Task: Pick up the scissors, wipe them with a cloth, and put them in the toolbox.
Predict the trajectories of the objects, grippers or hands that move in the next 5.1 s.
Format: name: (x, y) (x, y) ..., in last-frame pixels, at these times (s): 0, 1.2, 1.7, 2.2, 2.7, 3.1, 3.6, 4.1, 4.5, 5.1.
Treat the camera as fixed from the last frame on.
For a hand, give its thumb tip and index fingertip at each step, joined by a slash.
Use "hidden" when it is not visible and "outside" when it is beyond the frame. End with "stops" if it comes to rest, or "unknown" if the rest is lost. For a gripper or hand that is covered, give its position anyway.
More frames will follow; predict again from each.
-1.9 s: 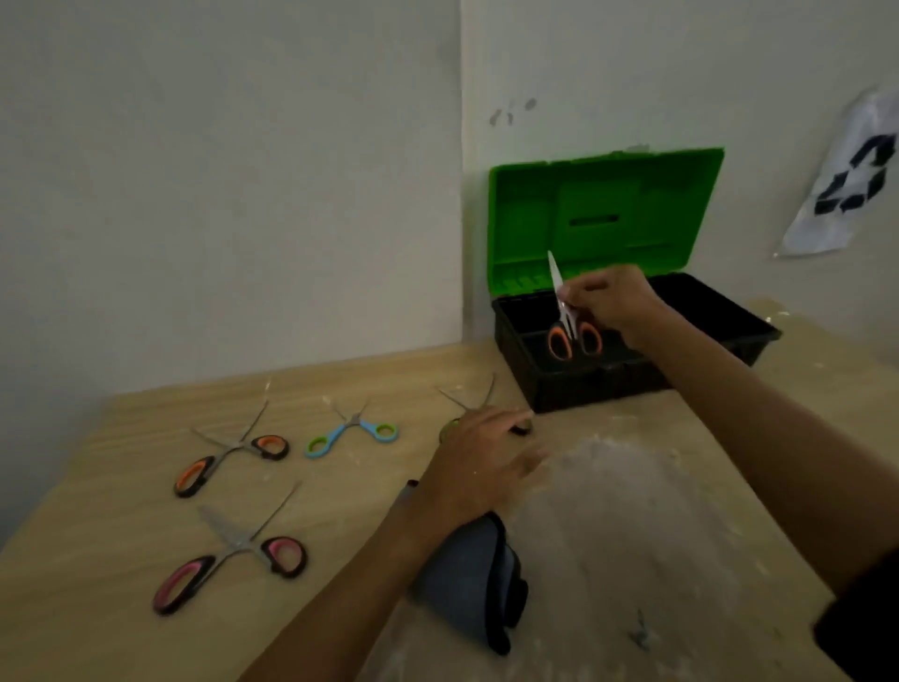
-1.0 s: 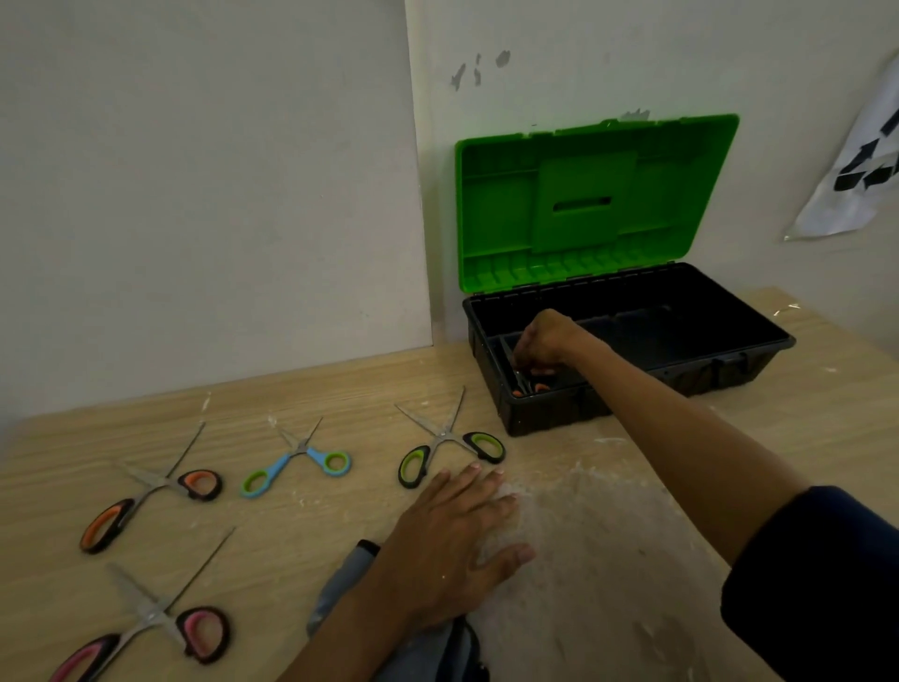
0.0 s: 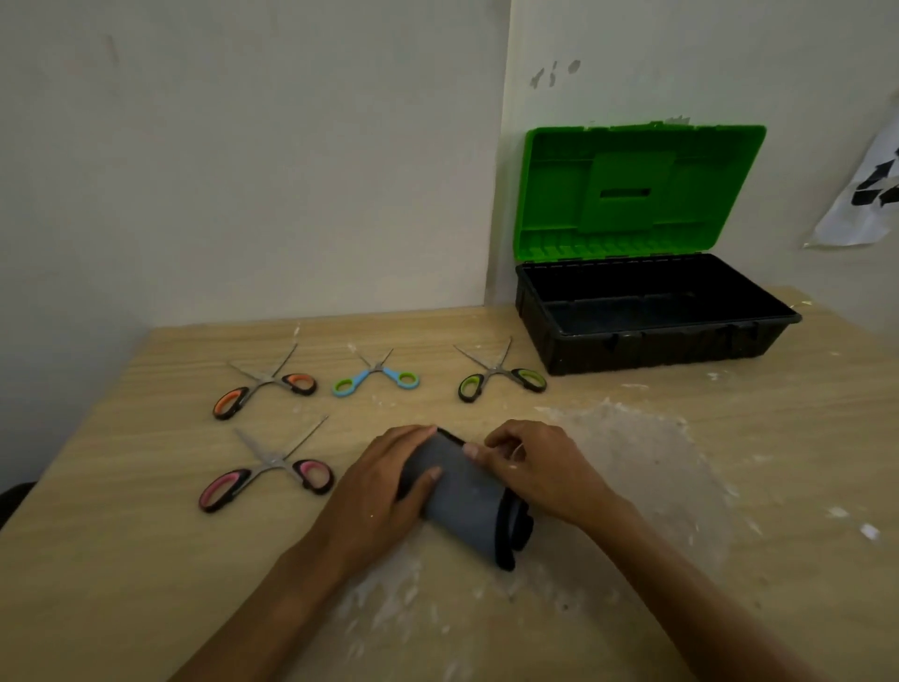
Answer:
pink-and-black scissors: (271, 465) (316, 448) (376, 446) (356, 423) (381, 436) (398, 449) (350, 459) (352, 460) (366, 464) (374, 472)
grey and purple cloth: (468, 496) (460, 498) (471, 499) (467, 487) (462, 529) (481, 532) (479, 524) (482, 499) (458, 495) (438, 490)
left hand: (438, 466)/(433, 421) (280, 475)/(282, 460) (333, 470)/(348, 458) (316, 440)/(332, 432) (345, 450)/(356, 442) (374, 470)/(385, 467) (348, 459)/(348, 461) (342, 469)/(347, 467) (357, 470)/(356, 478) (363, 476)/(363, 482)
right hand: (468, 445)/(484, 448) (465, 436)/(470, 436) (458, 476)/(469, 463) (461, 452)/(475, 444) (389, 493)/(424, 491) (422, 481)/(445, 488) (439, 462)/(446, 445) (482, 414)/(482, 407) (427, 458)/(422, 401) (417, 461)/(408, 428)

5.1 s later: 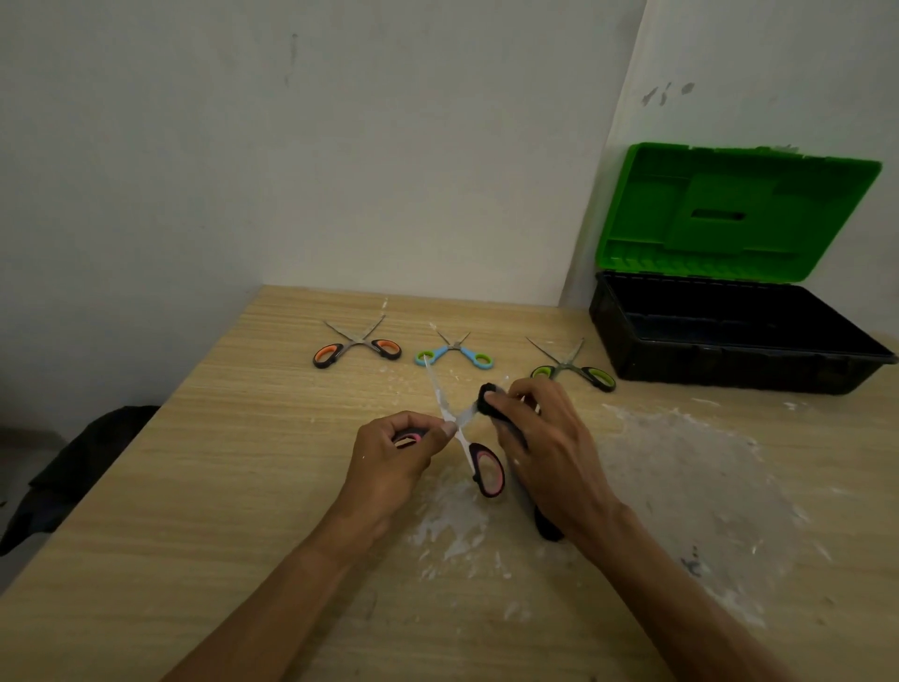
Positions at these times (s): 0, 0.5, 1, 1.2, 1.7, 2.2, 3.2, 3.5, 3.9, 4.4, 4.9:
grey and purple cloth: (517, 450) (565, 434) (562, 431) (572, 429) (565, 426) (562, 440) (568, 437) (516, 415) (516, 413) (552, 423) (525, 439)
right hand: (500, 421)/(497, 391) (482, 440)/(477, 406) (491, 440)/(476, 424) (497, 430)/(494, 408) (491, 433)/(483, 409) (474, 450)/(469, 421) (568, 386)/(582, 376) (516, 415)/(516, 370) (463, 444)/(474, 400) (599, 370)/(593, 359) (522, 412)/(531, 386)

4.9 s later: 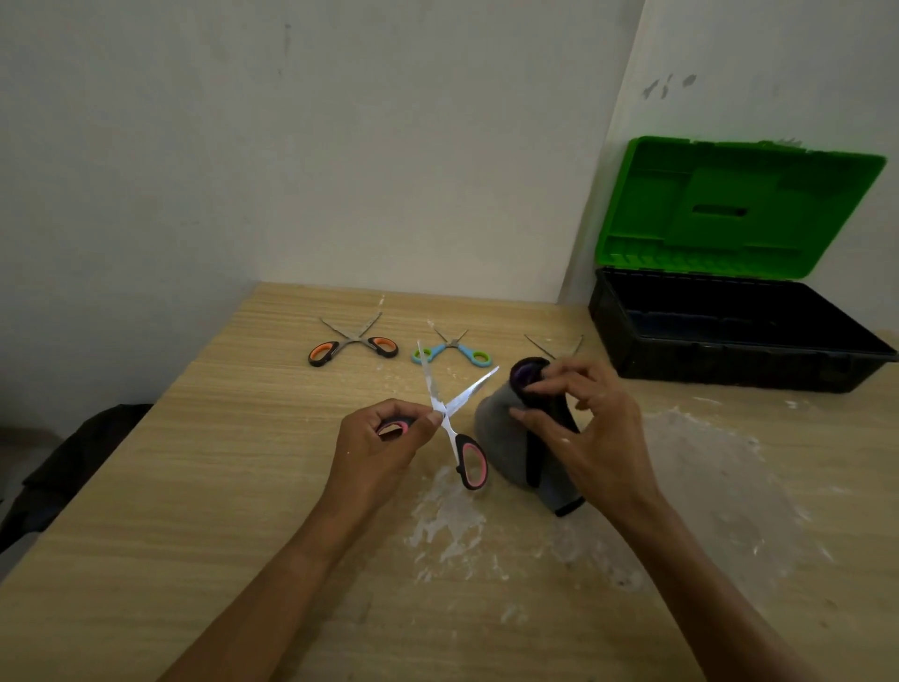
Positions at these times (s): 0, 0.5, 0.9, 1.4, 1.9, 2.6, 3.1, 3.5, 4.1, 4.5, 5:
pink-and-black scissors: (445, 416) (445, 418) (446, 443) (442, 427) (456, 443) (460, 445) (459, 444) (442, 417) (435, 409) (426, 406) (437, 393)
grey and purple cloth: (523, 439) (500, 446) (483, 455) (545, 435) (498, 434) (517, 450) (527, 440) (541, 463) (536, 452) (534, 458) (567, 473)
left hand: (435, 415)/(435, 419) (441, 416)/(441, 421) (441, 432)/(440, 437) (434, 423)/(438, 423) (443, 431)/(446, 423) (453, 444)/(456, 441) (451, 444)/(454, 439) (431, 419)/(433, 414) (430, 419)/(431, 405) (424, 411)/(420, 404) (424, 400)/(435, 398)
right hand: (520, 411)/(529, 386) (462, 405)/(459, 384) (455, 432)/(445, 411) (553, 355)/(547, 332) (457, 443)/(450, 410) (503, 392)/(502, 374) (531, 376)/(538, 363) (465, 422)/(460, 402) (525, 378)/(522, 357) (517, 385)/(514, 376) (455, 426)/(453, 413)

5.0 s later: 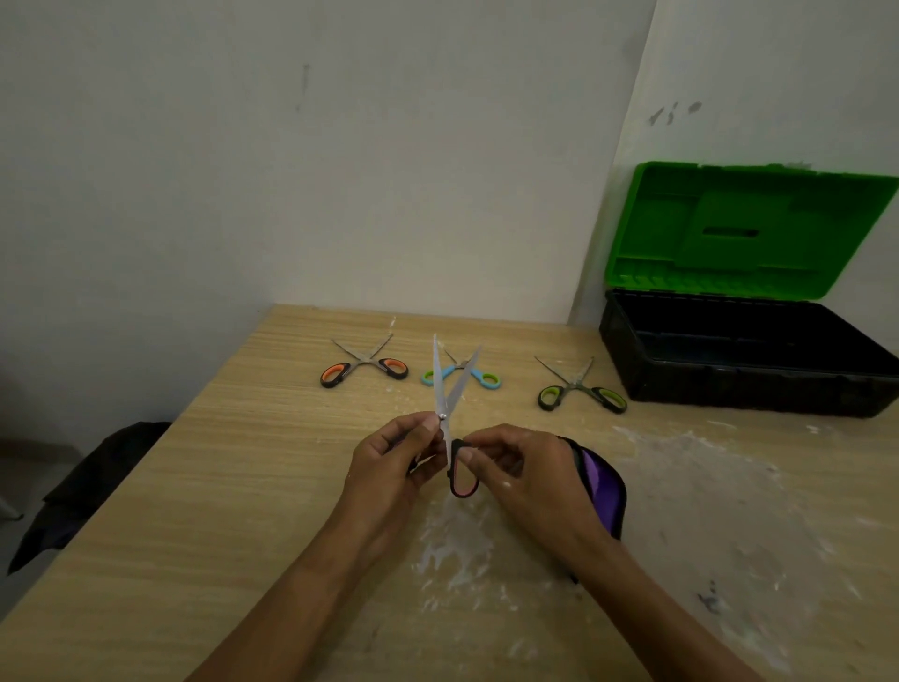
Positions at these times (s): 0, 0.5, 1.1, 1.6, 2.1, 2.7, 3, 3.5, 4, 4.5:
pink-and-black scissors: (444, 419) (495, 387) (538, 373) (690, 332) (697, 341) (679, 354) (666, 347) stops
grey and purple cloth: (593, 495) (593, 495) (593, 495) (593, 495) (593, 495) (593, 495) (593, 495) (587, 493) (579, 425) (587, 460)
left hand: (432, 425)/(443, 422) (451, 420)/(457, 409) (499, 404)/(505, 395) (653, 377)/(648, 370) (723, 515)/(698, 451) (718, 508)/(699, 451) (715, 481)/(696, 438) (563, 482)/(556, 425) (557, 389)/(552, 377) (536, 368)/(547, 363)
right hand: (462, 451)/(461, 437) (513, 417)/(511, 410) (545, 385)/(540, 376) (681, 321)/(676, 326) (682, 337)/(690, 344) (669, 355)/(682, 356) (682, 340)/(691, 347) (614, 400)/(610, 399) (551, 454)/(554, 410) (611, 398)/(578, 436)

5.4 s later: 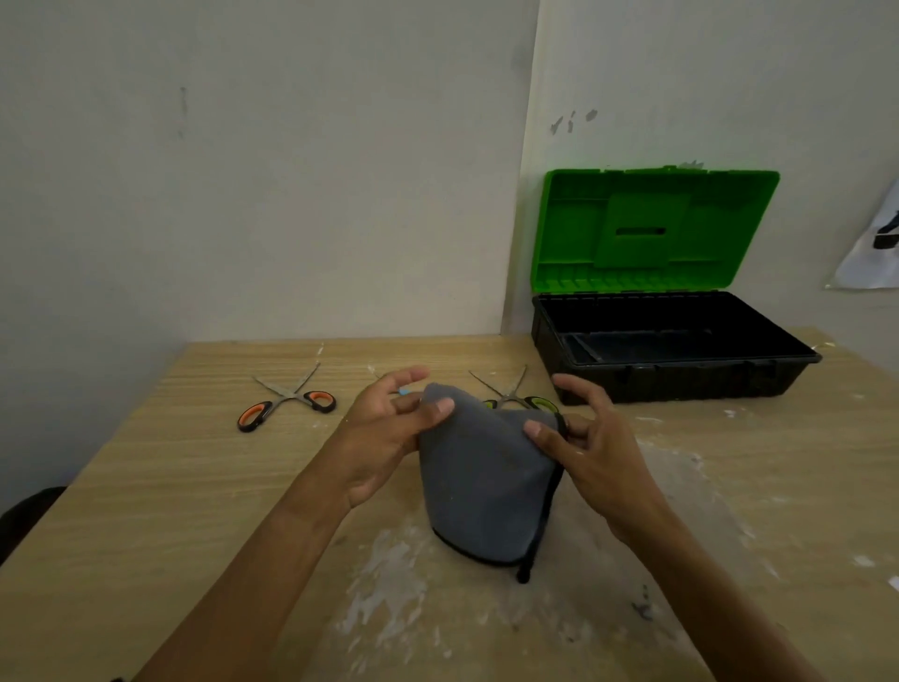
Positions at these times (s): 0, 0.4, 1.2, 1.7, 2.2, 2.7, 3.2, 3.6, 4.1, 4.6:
grey and purple cloth: (487, 478) (513, 469) (531, 495) (497, 483) (518, 489) (531, 448) (585, 456) (590, 451) (586, 456) (501, 482)
green-and-black scissors: (508, 398) (508, 398) (508, 398) (508, 398) (508, 398) (508, 398) (511, 399) (501, 398) (469, 454) (442, 464)
left hand: (447, 403)/(435, 370) (457, 389)/(455, 390) (501, 460)/(516, 449) (497, 434)/(500, 406) (480, 430)/(481, 403) (483, 401)/(489, 408) (507, 403)/(477, 395) (489, 399)/(479, 396) (468, 446)/(435, 453) (439, 458)/(430, 467)
right hand: (525, 428)/(550, 379) (553, 413)/(537, 407) (546, 425)/(534, 426) (522, 434)/(526, 421) (512, 473)/(503, 447) (506, 460)/(521, 420) (575, 406)/(572, 405) (586, 403)/(579, 398) (577, 407)/(575, 384) (482, 462)/(491, 435)

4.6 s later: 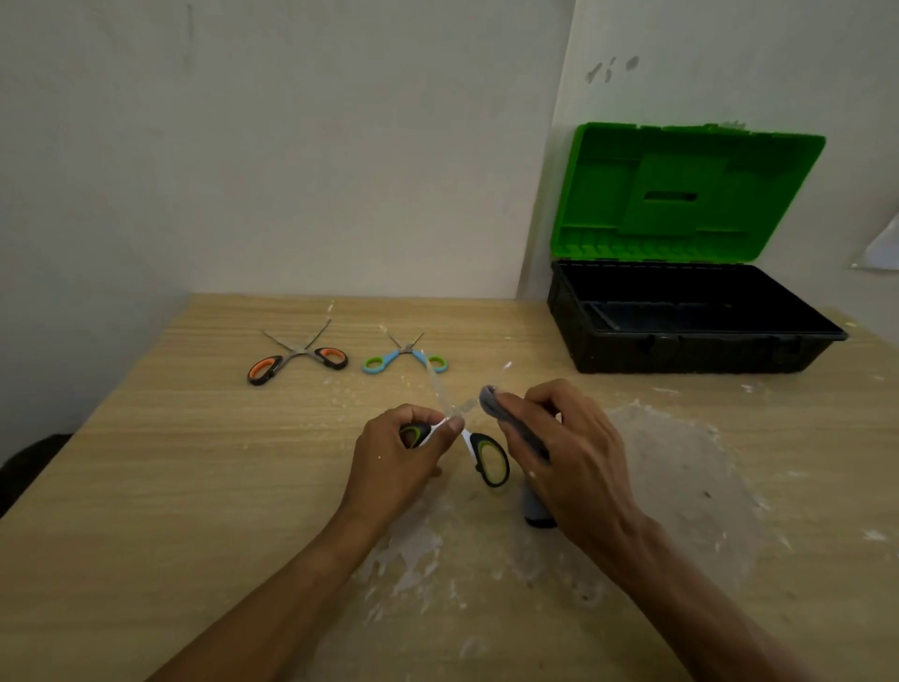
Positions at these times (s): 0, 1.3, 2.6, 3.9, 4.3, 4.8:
grey and purple cloth: (528, 443) (517, 443) (561, 415) (554, 399) (520, 405) (507, 423)
green-and-black scissors: (459, 425) (451, 427) (456, 436) (457, 432) (443, 428) (448, 448)
left hand: (458, 419)/(448, 427) (454, 424)/(443, 438) (458, 430)/(445, 446) (456, 428)/(453, 426) (445, 429)/(443, 428) (449, 443)/(447, 438)
right hand: (505, 423)/(515, 397) (491, 425)/(481, 394) (538, 405)/(528, 365) (537, 373)/(551, 365) (528, 389)/(535, 357) (467, 444)/(448, 423)

